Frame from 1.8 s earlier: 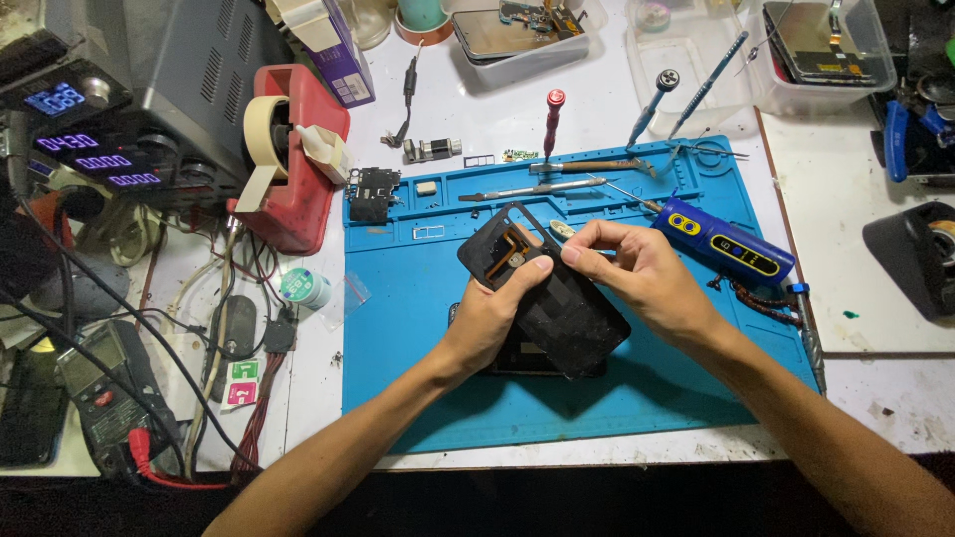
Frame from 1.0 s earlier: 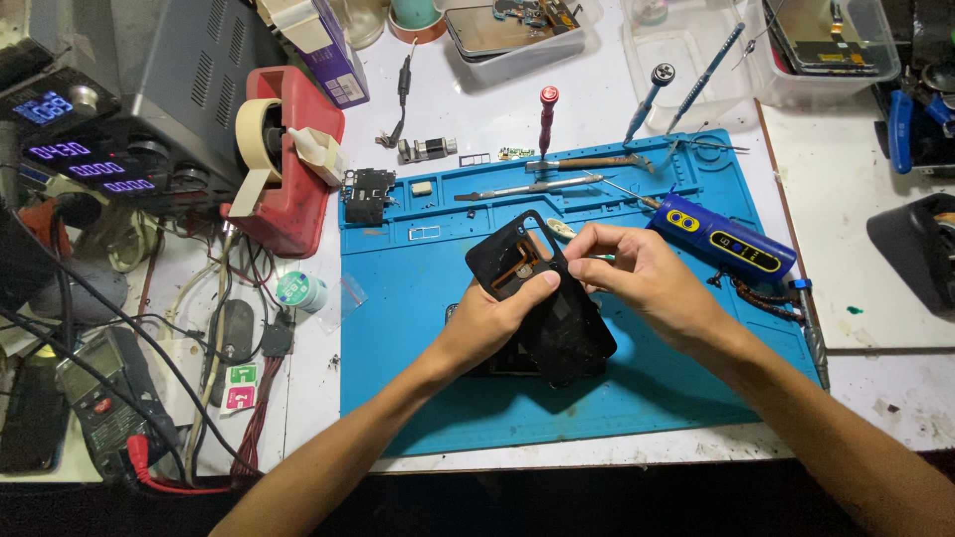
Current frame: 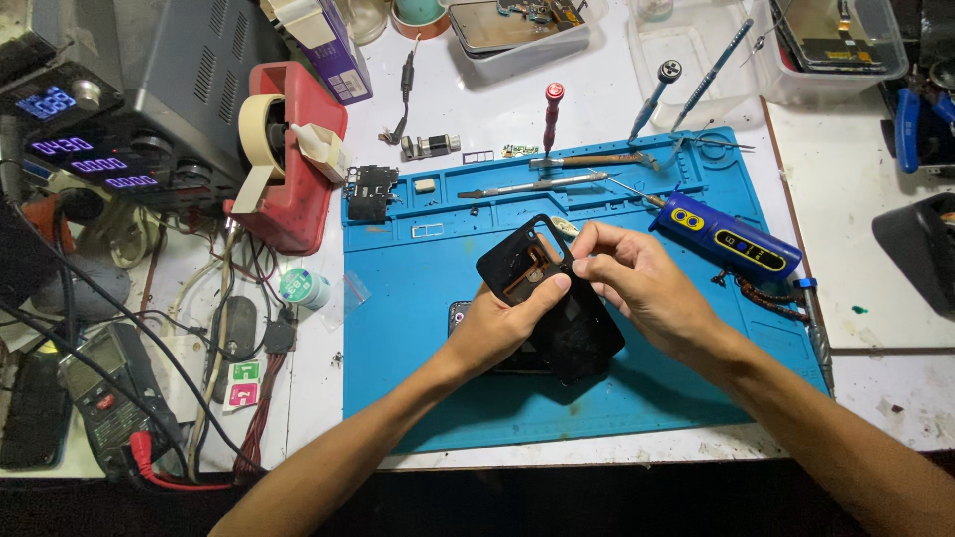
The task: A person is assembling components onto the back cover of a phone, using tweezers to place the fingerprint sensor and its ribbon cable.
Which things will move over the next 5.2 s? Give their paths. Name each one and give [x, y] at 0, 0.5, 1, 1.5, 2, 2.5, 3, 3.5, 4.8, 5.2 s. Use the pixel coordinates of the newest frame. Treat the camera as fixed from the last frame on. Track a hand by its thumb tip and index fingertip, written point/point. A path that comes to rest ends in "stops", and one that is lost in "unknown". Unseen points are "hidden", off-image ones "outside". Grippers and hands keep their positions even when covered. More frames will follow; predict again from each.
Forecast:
left hand: [564, 289]/[574, 275] [566, 285]/[575, 266] [567, 287]/[575, 268] [565, 279]/[570, 262] [564, 273]/[568, 262] [556, 270]/[561, 267] [553, 272]/[558, 262] [548, 267]/[553, 259] [567, 274]/[570, 265] [569, 280]/[570, 279]
right hand: [573, 268]/[573, 271] [570, 267]/[569, 269] [573, 269]/[570, 267] [570, 272]/[564, 265] [566, 269]/[557, 261] [567, 273]/[562, 267] [561, 267]/[559, 264] [546, 251]/[546, 265] [560, 247]/[569, 267] [565, 248]/[554, 234]

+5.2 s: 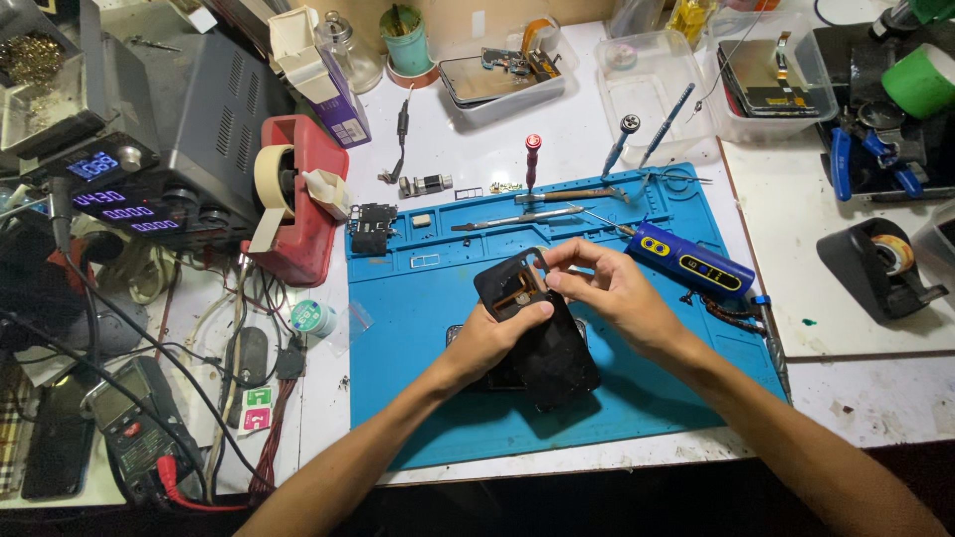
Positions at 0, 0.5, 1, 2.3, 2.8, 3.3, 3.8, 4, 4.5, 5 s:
black phone back cover: [537, 330] [546, 340] [550, 342] [553, 355] [529, 352] stops
left hand: [550, 305]/[551, 303] [558, 317]/[567, 312] [559, 318]/[571, 311] [567, 331]/[570, 329] [560, 331]/[564, 306] [569, 339]/[567, 313] [566, 334]/[565, 309] [564, 330]/[564, 306] [576, 346]/[575, 323] [566, 343]/[568, 320]
right hand: [545, 278]/[536, 265] [547, 274]/[542, 268] [553, 278]/[550, 270] [554, 264]/[565, 295] [558, 277]/[545, 270] [559, 283]/[551, 281] stops

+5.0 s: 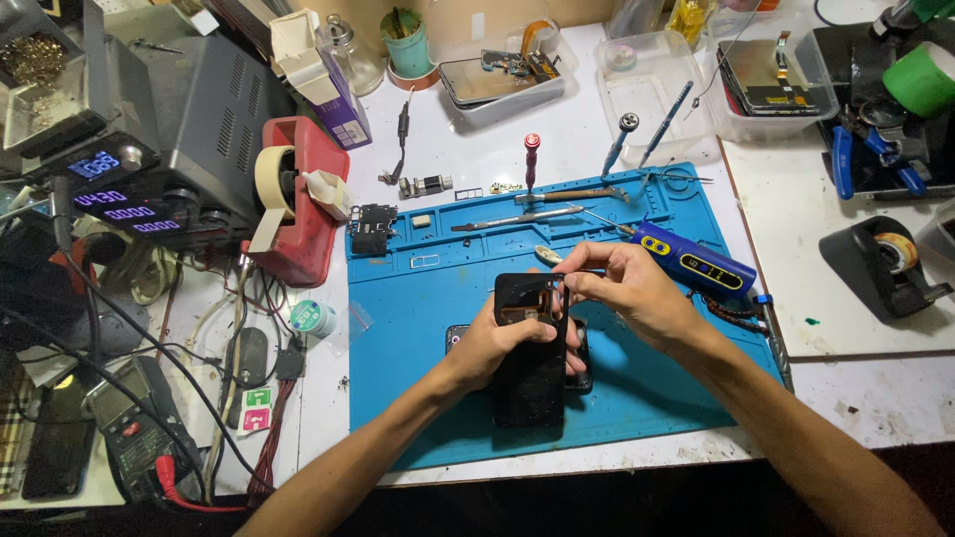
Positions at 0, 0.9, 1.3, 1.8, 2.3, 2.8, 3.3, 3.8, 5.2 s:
black phone back cover: [530, 351] [526, 350] [522, 351] [529, 354] [524, 355] [526, 355] [516, 351] [519, 370] [502, 269]
left hand: [566, 341]/[568, 318] [578, 353]/[581, 327] [575, 357]/[578, 332] [573, 355]/[576, 331] [574, 360]/[579, 337] [569, 358]/[578, 329] [559, 351]/[569, 329] [552, 365]/[579, 349] [539, 283]/[540, 246]
right hand: [562, 283]/[555, 280] [560, 284]/[555, 285] [557, 287]/[555, 287] [559, 290]/[557, 290] [551, 282]/[558, 296] [552, 286]/[548, 293] [556, 270]/[561, 284] [563, 264]/[572, 285] [575, 254]/[575, 258]

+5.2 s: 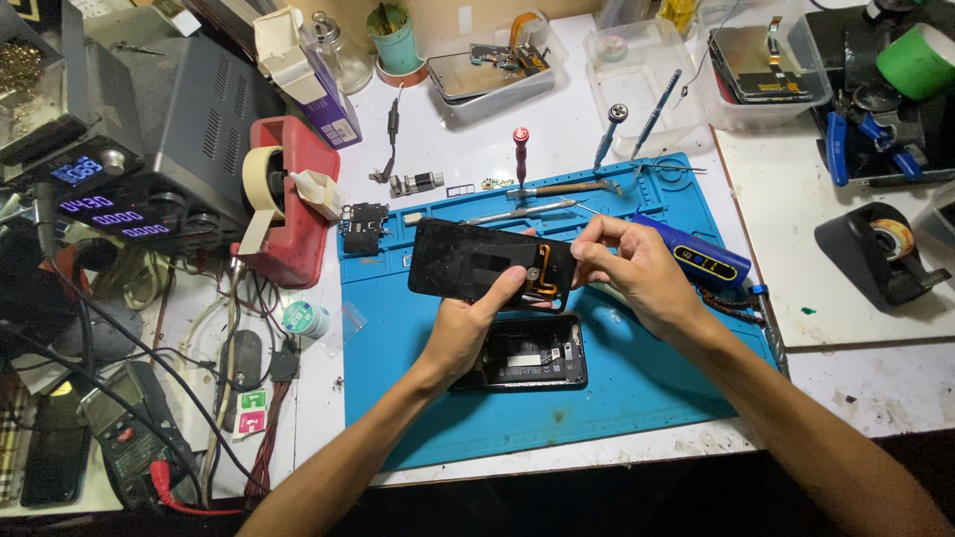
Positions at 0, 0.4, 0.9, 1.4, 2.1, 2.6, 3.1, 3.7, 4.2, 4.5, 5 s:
left hand: [529, 280]/[529, 243] [517, 278]/[520, 245] [515, 275]/[517, 246] [521, 277]/[527, 254] [528, 284]/[533, 271] [526, 276]/[531, 255] [540, 278]/[543, 258] [532, 280]/[540, 264] stops
right hand: [566, 250]/[566, 254] [563, 259]/[561, 258] [562, 256]/[561, 258] [563, 249]/[565, 265] [570, 239]/[572, 270] [566, 260]/[557, 259] [561, 264]/[557, 267] [556, 272]/[554, 273] [566, 274]/[551, 271] stops

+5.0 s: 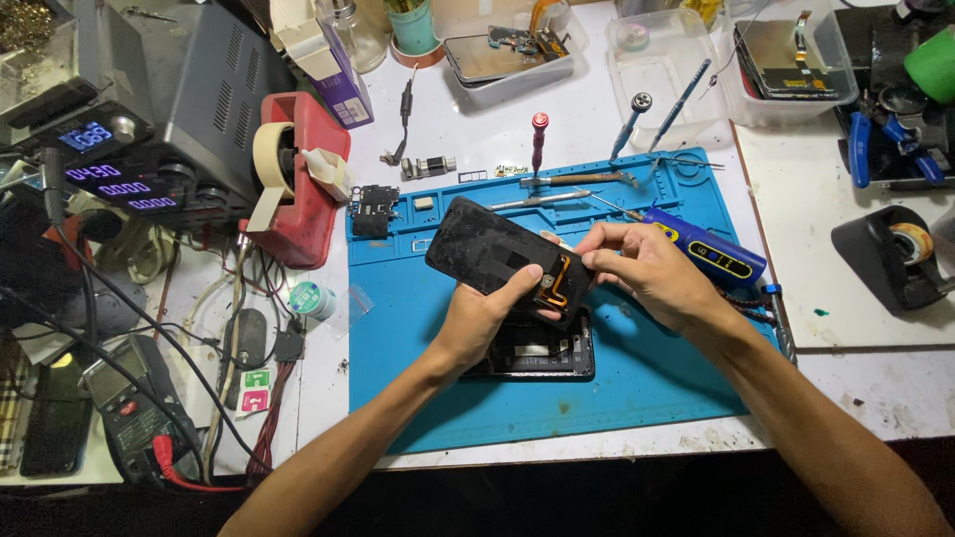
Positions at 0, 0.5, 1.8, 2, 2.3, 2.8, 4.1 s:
left hand: [541, 271]/[548, 258] [550, 277]/[555, 265] [556, 274]/[561, 263] [561, 281]/[564, 270] [550, 271]/[561, 265] [547, 270]/[559, 255] [568, 255]/[564, 244]

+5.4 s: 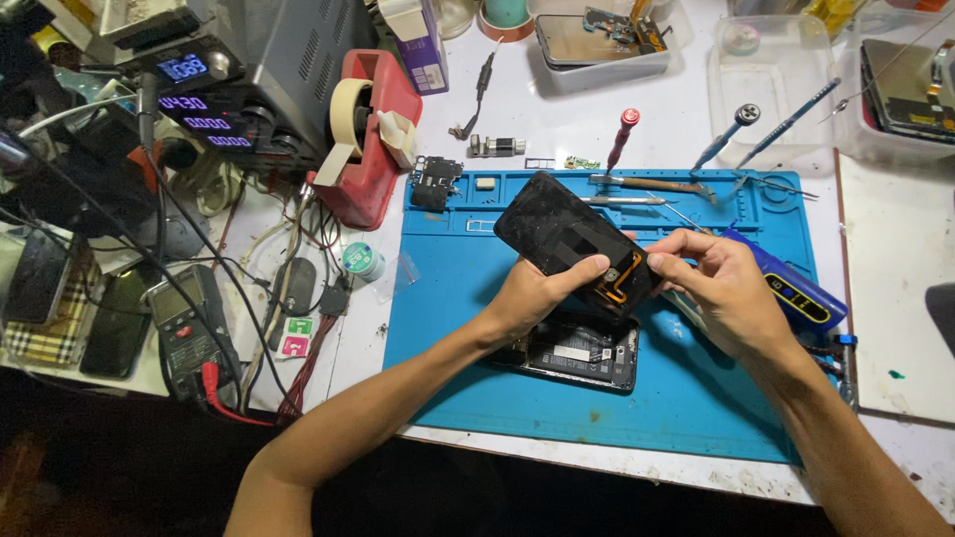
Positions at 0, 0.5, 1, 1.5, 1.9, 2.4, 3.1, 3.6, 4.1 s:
black phone back cover: [577, 245] [574, 247] [580, 249] [565, 241] [575, 244] [577, 258] stops
left hand: [617, 262]/[624, 244] [607, 260]/[611, 241] [619, 260]/[618, 238] [609, 251]/[604, 223] [623, 261]/[617, 235] [626, 275]/[624, 255] [614, 277]/[614, 259] stops
right hand: [643, 263]/[639, 261] [638, 259]/[629, 260] [642, 253]/[634, 260] [648, 230]/[641, 238] [646, 253]/[632, 243] [638, 265]/[629, 263] [632, 269]/[622, 264] stops

